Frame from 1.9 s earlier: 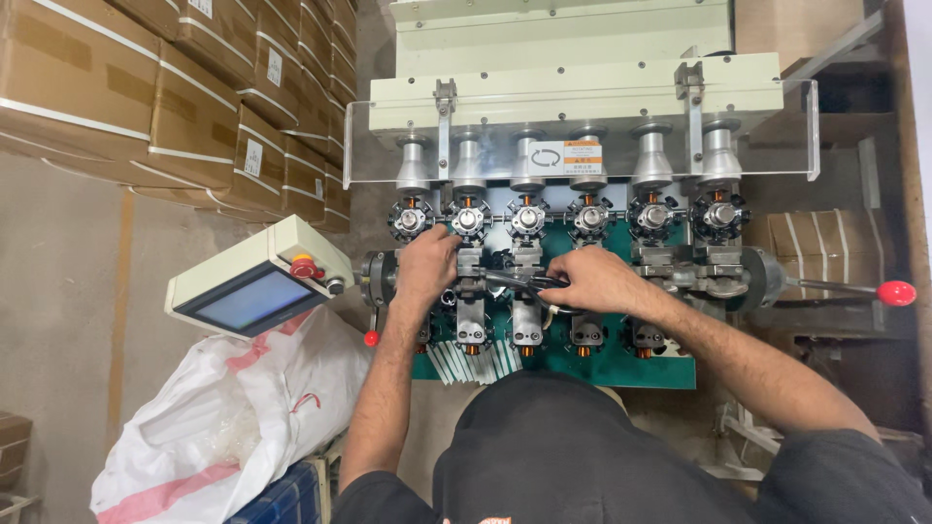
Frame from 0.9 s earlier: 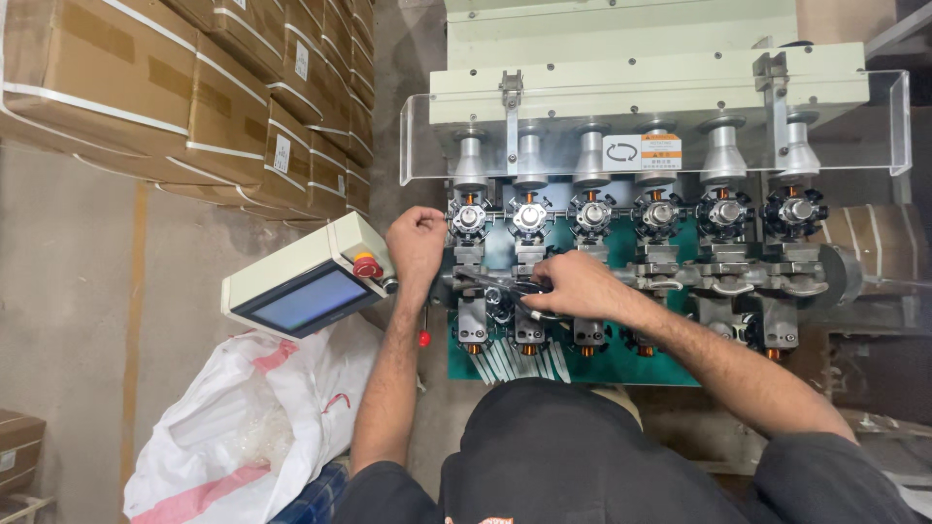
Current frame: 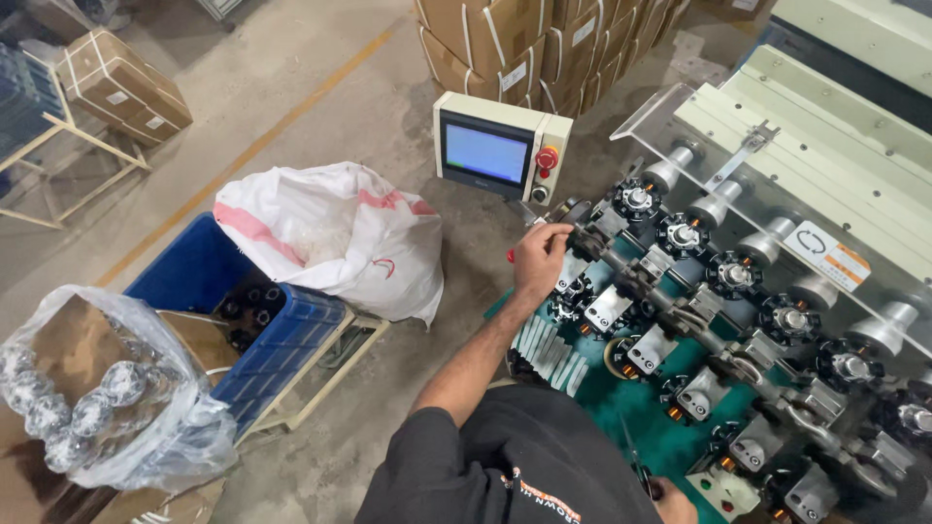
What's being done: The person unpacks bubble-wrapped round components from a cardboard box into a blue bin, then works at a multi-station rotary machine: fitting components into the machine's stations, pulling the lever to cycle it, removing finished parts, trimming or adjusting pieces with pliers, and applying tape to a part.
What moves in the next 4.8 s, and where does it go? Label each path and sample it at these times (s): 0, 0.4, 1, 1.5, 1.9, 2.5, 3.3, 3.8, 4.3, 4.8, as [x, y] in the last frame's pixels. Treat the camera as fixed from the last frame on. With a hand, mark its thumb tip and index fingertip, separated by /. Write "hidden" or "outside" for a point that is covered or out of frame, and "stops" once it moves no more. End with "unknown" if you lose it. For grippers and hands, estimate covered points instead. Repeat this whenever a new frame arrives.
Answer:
black-handled scissors: [641, 473] [654, 433] [667, 439] stops
black stator with copper coil: [555, 293] [555, 293] [554, 292] [528, 337] [543, 337] [575, 391] [594, 384] [564, 359] [531, 370] [569, 358]
left hand: [563, 234]/[569, 227] [519, 276]/[518, 268] [573, 249]/[585, 262] [534, 351]/[547, 325] [552, 332]/[558, 335] [577, 356]/[584, 378] [593, 353]/[600, 368] [562, 357]/[566, 350] [530, 379]/[536, 363] [574, 377]/[587, 357]
right hand: [630, 458]/[643, 455] [648, 423]/[662, 436] [576, 300]/[561, 294] [541, 326]/[534, 345] [574, 383]/[575, 381] [597, 375]/[597, 366] [615, 379]/[617, 367] [594, 407]/[593, 417] [589, 387]/[583, 389] [601, 399]/[599, 408]

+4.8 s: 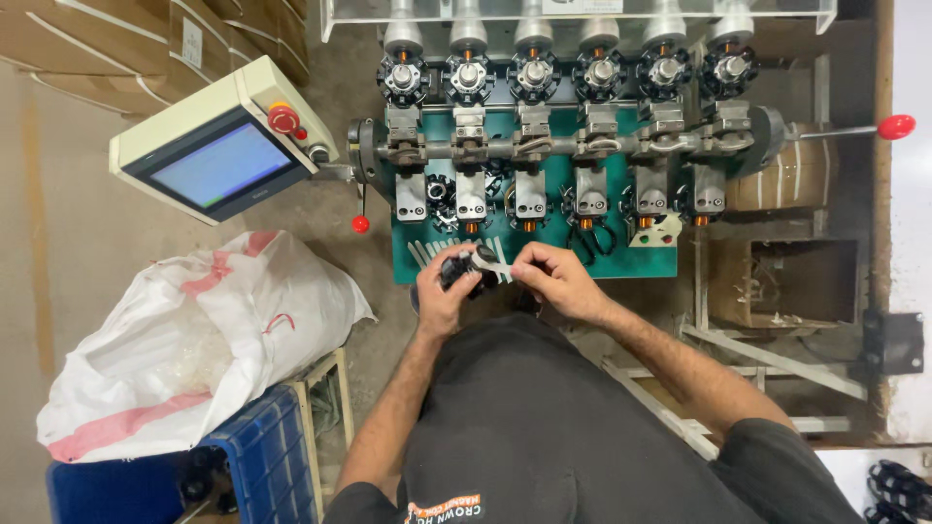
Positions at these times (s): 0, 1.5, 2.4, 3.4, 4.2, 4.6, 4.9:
black stator with copper coil: [463, 272] [526, 236] stops
black stator with copper coil: [472, 220] [472, 223] [469, 255] [475, 264] [490, 258] [424, 280] [439, 297]
left hand: [483, 278]/[477, 253] [457, 176]/[472, 177] [479, 253]/[469, 234] [470, 253]/[475, 245] [491, 252]/[487, 240] [424, 273]/[429, 270] [447, 302]/[439, 279]
right hand: [515, 274]/[519, 281] [500, 196]/[471, 206] [529, 263]/[523, 238] [517, 259]/[510, 250] [501, 281]/[507, 276] [506, 275]/[507, 282] [491, 255]/[490, 263]

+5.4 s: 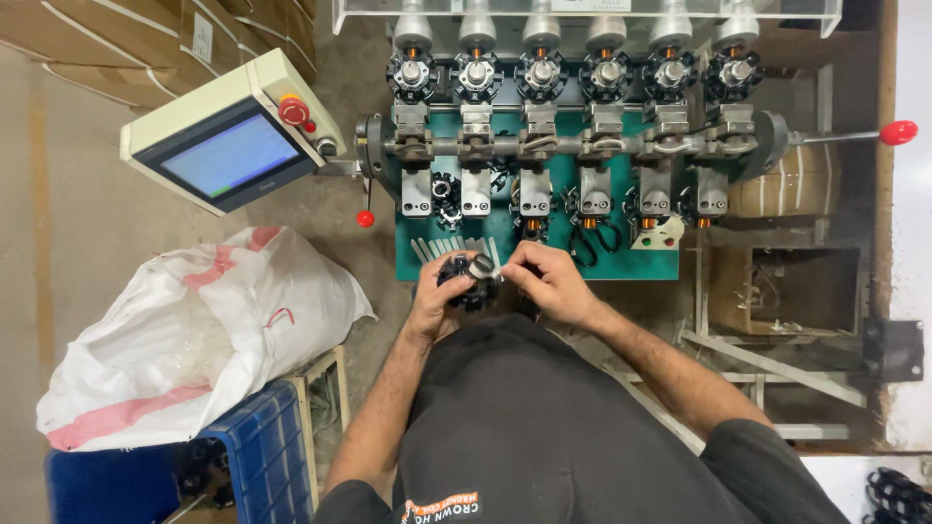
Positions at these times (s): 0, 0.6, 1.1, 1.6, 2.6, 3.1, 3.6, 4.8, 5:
black stator with copper coil: [469, 282] [491, 292] [543, 255] [542, 247] [541, 230] [541, 230] [541, 230] hidden hidden
black stator with copper coil: [534, 218] [534, 218] [534, 218] [535, 224] [501, 253] [495, 251] [458, 256] [493, 266] [498, 268]
white tape strip: [486, 269] [490, 291] hidden hidden hidden hidden hidden hidden hidden
left hand: [473, 278]/[480, 258] [492, 314]/[499, 252] [424, 308]/[429, 305] [509, 207]/[518, 210] [495, 242]/[499, 241] [463, 229]/[490, 236] [458, 255]/[459, 250] [490, 268]/[492, 241] [495, 281]/[496, 230]
right hand: [509, 271]/[515, 279] [519, 313]/[513, 283] [538, 252]/[545, 259] [559, 226]/[535, 231] [526, 253]/[522, 249] [499, 241]/[502, 234] [512, 269]/[515, 281] [516, 242]/[518, 239] [527, 283]/[525, 253]

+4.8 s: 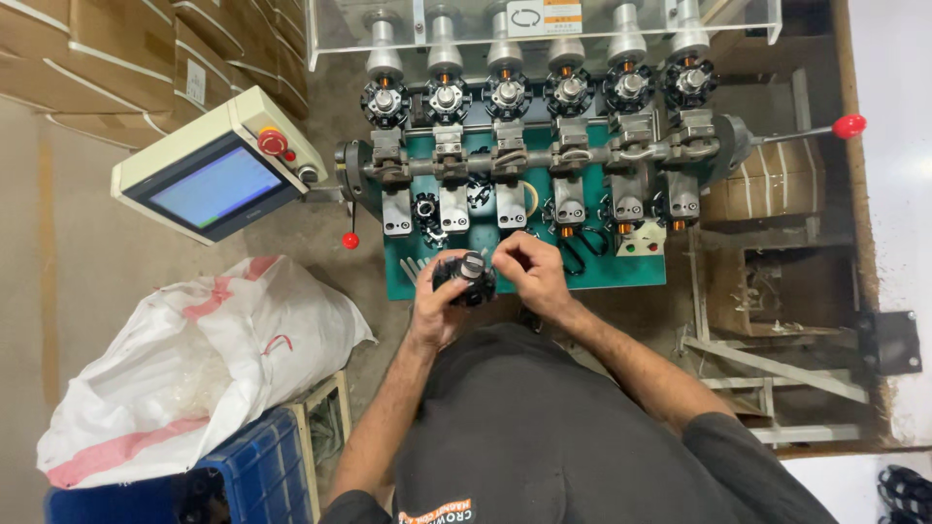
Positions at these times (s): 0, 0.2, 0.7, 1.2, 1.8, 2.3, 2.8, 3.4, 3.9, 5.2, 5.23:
black stator with copper coil: [465, 281] [466, 284] [508, 283] [527, 267] [758, 503] outside hidden hidden hidden hidden hidden
black stator with copper coil: [568, 224] [568, 224] [568, 224] [568, 224] [555, 233] [549, 228] [584, 239] [555, 273] [529, 286] [468, 283] [460, 285]
left hand: [467, 284]/[468, 258] [472, 296]/[469, 246] [517, 276]/[502, 259] [533, 248]/[526, 237] [514, 195]/[532, 198] [517, 189]/[531, 187] [537, 184]/[558, 186] [556, 286]/[559, 253] [516, 261]/[531, 271] [467, 278]/[467, 272] [462, 281]/[463, 277]
right hand: [490, 257]/[493, 255] [502, 296]/[498, 267] [515, 281]/[518, 282] [528, 243]/[521, 252] [777, 504]/[763, 497] outside [597, 234]/[581, 241] [546, 243]/[556, 263] [528, 255]/[524, 250] [503, 284]/[513, 294] [502, 285]/[509, 296]

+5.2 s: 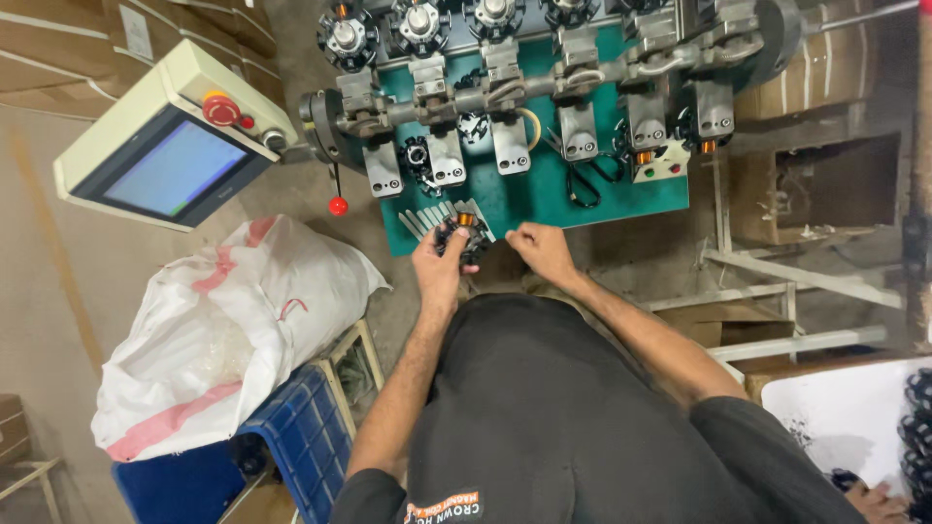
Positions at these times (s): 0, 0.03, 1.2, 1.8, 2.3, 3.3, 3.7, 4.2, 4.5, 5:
black stator with copper coil: [462, 240] [454, 243] [473, 244] [480, 243] [498, 196] stops
black stator with copper coil: [644, 150] [644, 150] [644, 150] [644, 150] [644, 150] [543, 200] [526, 214] [498, 198] [486, 209] [416, 257]
white tape strip: [482, 220] [482, 220] [481, 224] [479, 244] hidden hidden hidden hidden hidden hidden
left hand: [461, 231]/[461, 224] [457, 236]/[457, 229] [462, 243]/[477, 220] [480, 235]/[483, 229] [556, 202]/[560, 202] [540, 204]/[537, 182] [521, 208]/[518, 199] [485, 182]/[496, 179] [493, 204]/[491, 197] [424, 248]/[427, 246]
right hand: [503, 231]/[514, 240] [502, 231]/[511, 241] [495, 205]/[503, 211] [484, 235]/[492, 225] [607, 175]/[587, 188] [561, 183]/[555, 195] [531, 189]/[524, 178] [505, 207]/[504, 197] [504, 252]/[506, 247] [474, 228]/[476, 234]

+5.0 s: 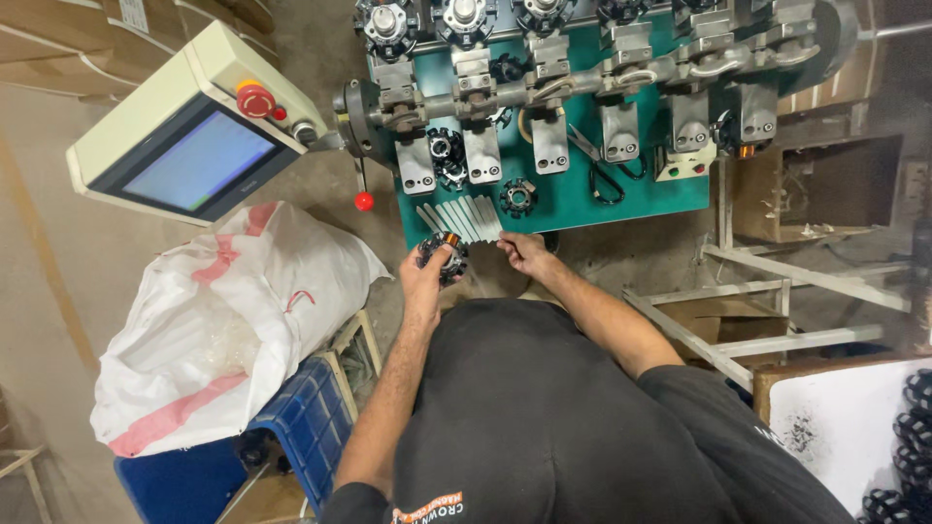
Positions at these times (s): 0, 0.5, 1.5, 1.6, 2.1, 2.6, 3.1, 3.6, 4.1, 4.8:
black stator with copper coil: [443, 258] [471, 261] hidden hidden [543, 239] [517, 224] [540, 233] [527, 226] [516, 181] [516, 181]
white tape strip: [492, 217] [497, 213] [552, 230] [554, 230] [564, 232] [556, 221] [558, 226] hidden hidden hidden
left hand: [446, 246]/[448, 244] [483, 265]/[469, 239] [539, 259]/[542, 208] [532, 250]/[546, 203] [541, 255]/[542, 201] [537, 225]/[529, 201] [551, 245]/[548, 202] [518, 209]/[519, 206] [517, 199]/[521, 199] [717, 83]/[708, 71]
right hand: [491, 225]/[493, 231] [505, 218]/[512, 226] [560, 228]/[556, 240] [562, 228]/[558, 240] [580, 213]/[576, 227] [578, 229]/[582, 238] [581, 250]/[578, 215] [537, 223]/[539, 214] [595, 209]/[585, 205] [802, 101]/[750, 113]

